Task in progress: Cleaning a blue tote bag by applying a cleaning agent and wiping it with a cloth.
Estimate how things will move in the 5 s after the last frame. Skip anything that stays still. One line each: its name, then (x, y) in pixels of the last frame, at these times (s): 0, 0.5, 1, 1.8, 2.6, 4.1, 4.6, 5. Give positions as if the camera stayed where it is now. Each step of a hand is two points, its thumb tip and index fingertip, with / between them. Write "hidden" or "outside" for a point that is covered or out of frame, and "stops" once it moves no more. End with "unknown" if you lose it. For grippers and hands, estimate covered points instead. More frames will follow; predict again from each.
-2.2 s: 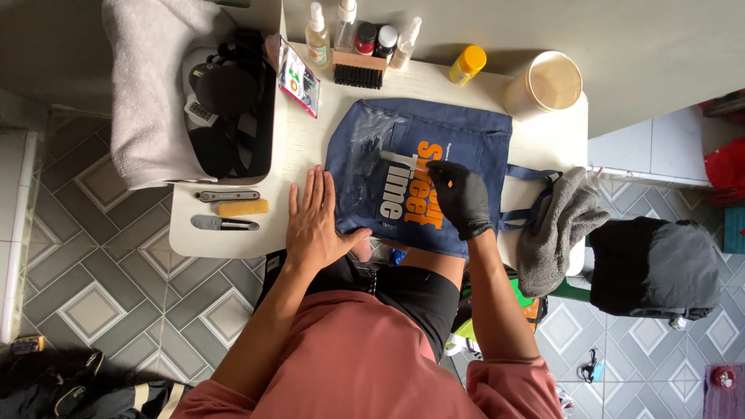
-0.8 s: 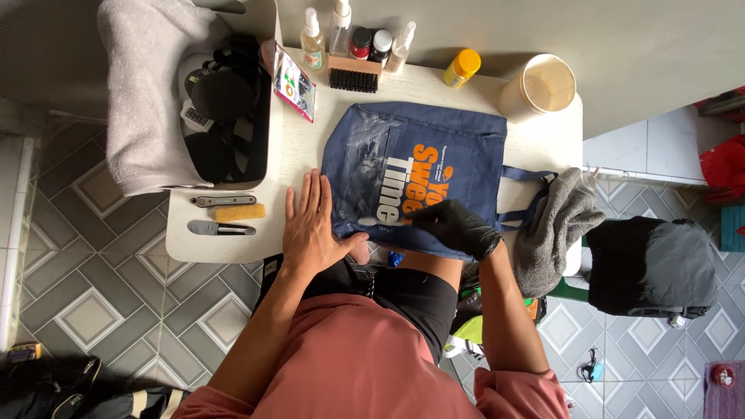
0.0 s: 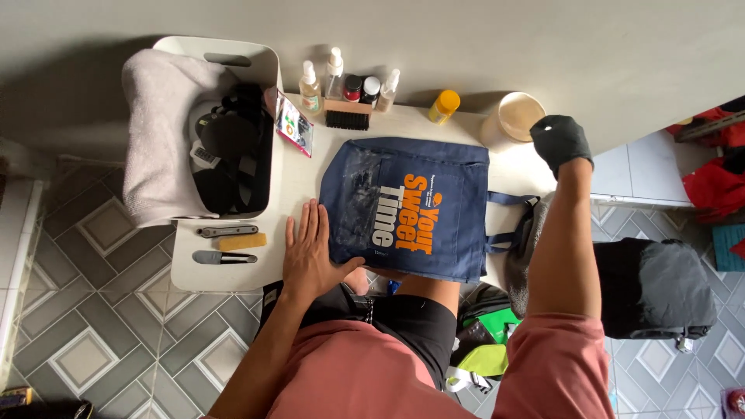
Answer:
toothbrush: (526, 126) (396, 185) (400, 172) (371, 232) (533, 134) (418, 271) (419, 276) (419, 269)
left hand: (366, 261)/(324, 206) (364, 261)/(322, 204) (363, 261)/(321, 205) (365, 261)/(324, 205) (359, 259)/(328, 207) (346, 259)/(331, 216) stops
right hand: (532, 132)/(531, 127) (420, 187)/(413, 181) (416, 173)/(416, 175) (391, 231)/(388, 224) (552, 139)/(538, 131) (440, 289)/(436, 279) (440, 289)/(435, 279) (443, 285)/(437, 272)

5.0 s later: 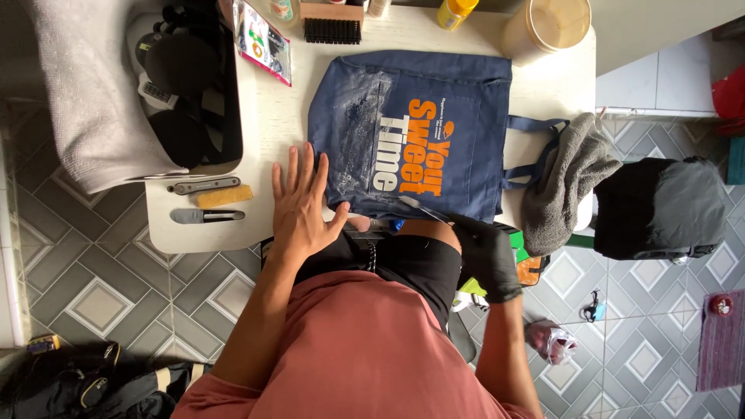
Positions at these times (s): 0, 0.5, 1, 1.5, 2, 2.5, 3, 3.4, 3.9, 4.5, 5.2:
toothbrush: (428, 211) (417, 221) (405, 219) (414, 219) (522, 189) (570, 33) (481, 89) (360, 90) (347, 125) (578, 25) (543, 33)
left hand: (347, 206)/(324, 157) (347, 205)/(324, 157) (349, 206)/(325, 155) (351, 205)/(326, 154) (350, 203)/(327, 154) (349, 202)/(323, 153) (342, 194)/(317, 151) (339, 193)/(304, 149) (338, 195)/(305, 149) (340, 194)/(308, 148) (340, 192)/(315, 149)
right hand: (456, 227)/(449, 214) (445, 238)/(438, 225) (428, 238)/(427, 223) (431, 241)/(431, 228) (540, 211)/(543, 205) (594, 37)/(579, 34) (515, 94)/(511, 89) (381, 91)/(377, 96) (369, 118)/(360, 115) (608, 26)/(601, 34) (572, 42)/(562, 31)

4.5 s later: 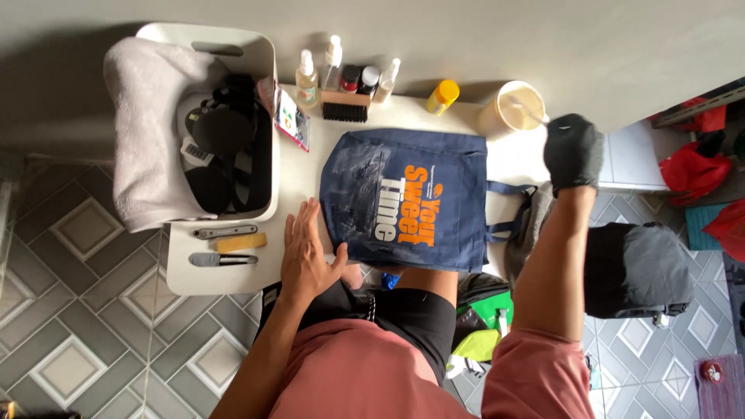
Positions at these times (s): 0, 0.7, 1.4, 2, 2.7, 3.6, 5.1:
toothbrush: (533, 116) (507, 121) (364, 155) (374, 176) (386, 168) (387, 206) (373, 167)
right hand: (556, 118)/(551, 123) (529, 129)/(521, 120) (377, 159)/(372, 156) (385, 180)/(381, 179) (407, 177)/(403, 170) (413, 213)/(406, 209) (390, 170)/(384, 166)

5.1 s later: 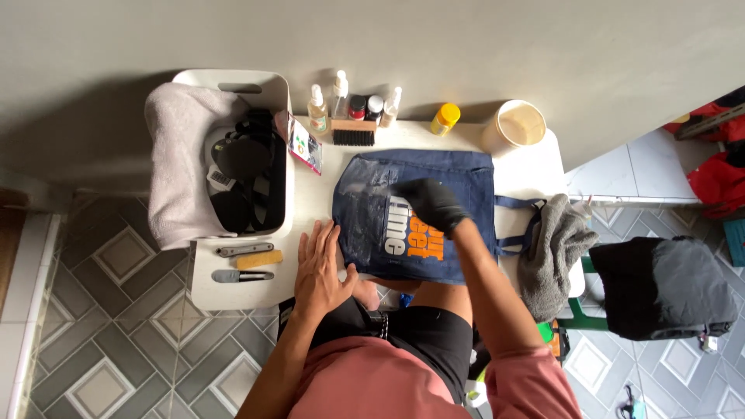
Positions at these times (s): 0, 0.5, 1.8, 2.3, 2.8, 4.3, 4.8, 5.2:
toothbrush: (382, 190) (525, 136) (356, 218) (388, 201) (400, 209) (380, 230) (403, 190) (386, 207)
left hand: (352, 266)/(340, 226) (352, 268)/(344, 228) (352, 263)/(332, 226) (353, 263)/(333, 228) (354, 264)/(336, 230) (365, 272)/(365, 263) stops
right hand: (398, 192)/(392, 188) (544, 139)/(540, 143) (373, 215)/(368, 216) (411, 200)/(405, 197) (422, 212)/(419, 213) (406, 231)/(400, 228) (426, 197)/(419, 191) (405, 213)/(398, 213)

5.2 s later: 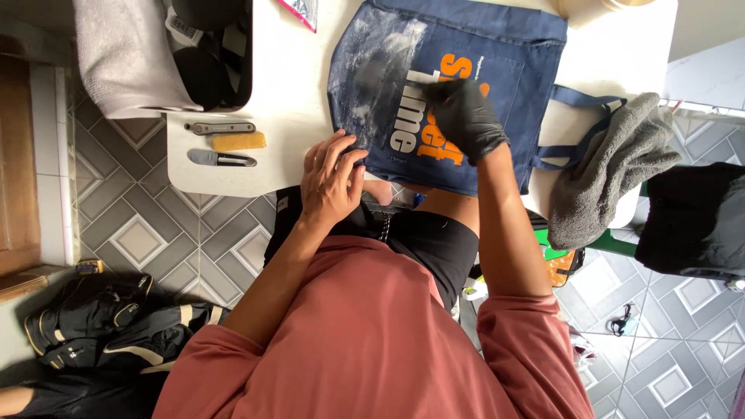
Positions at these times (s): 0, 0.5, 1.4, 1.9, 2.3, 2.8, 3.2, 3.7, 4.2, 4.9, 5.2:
toothbrush: (402, 81) (399, 74) (412, 77) outside stops
dark gray cloth: (605, 166) (605, 166) (605, 166) (605, 166) (621, 157) (414, 114) (394, 106) (403, 65) (402, 51) (406, 80) (441, 45)
left hand: (361, 164)/(364, 154) (364, 165)/(366, 152) (367, 162)/(368, 149) (359, 164)/(361, 148) (378, 170)/(385, 159) (388, 141)/(372, 101) (427, 124)/(399, 75) (433, 82)/(412, 27) (384, 44)/(379, 23) (383, 98)/(375, 67) (436, 87)/(432, 35)
right hand: (426, 93)/(418, 92) (431, 81)/(422, 79) (444, 91)/(438, 82) outside (597, 168)/(623, 162) (482, 114)/(518, 63) (460, 99)/(492, 54) (469, 89)/(494, 56) (482, 111)/(475, 68) (470, 71)/(494, 38) (463, 76)/(496, 56)

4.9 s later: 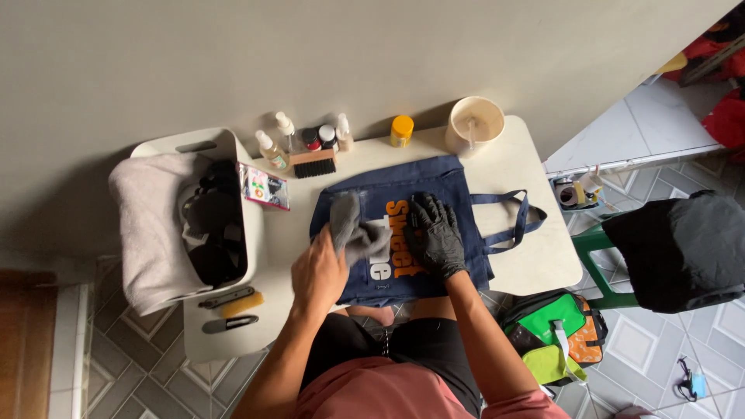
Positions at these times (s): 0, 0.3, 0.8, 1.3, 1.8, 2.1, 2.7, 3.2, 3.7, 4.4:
dark gray cloth: (354, 230) (369, 204) (382, 210) (354, 199) (383, 204) (358, 204) (332, 231) (375, 247) (375, 216) (313, 221)
left hand: (343, 246)/(332, 226) (379, 227)/(365, 196) (381, 221)/(371, 193) (349, 215)/(342, 190) (362, 214)/(378, 194) (340, 206)/(353, 193) (311, 239)/(323, 225) (377, 269)/(366, 242) (341, 268)/(313, 240) (338, 270)/(320, 242)
right hand: (394, 214)/(405, 188) (398, 214)/(418, 193) (401, 231)/(408, 195) (398, 223)/(411, 195) (414, 231)/(415, 202) (405, 233)/(408, 204) (402, 242)/(413, 217) (385, 247)/(398, 206) (364, 226)/(373, 201) (320, 224)/(314, 205)

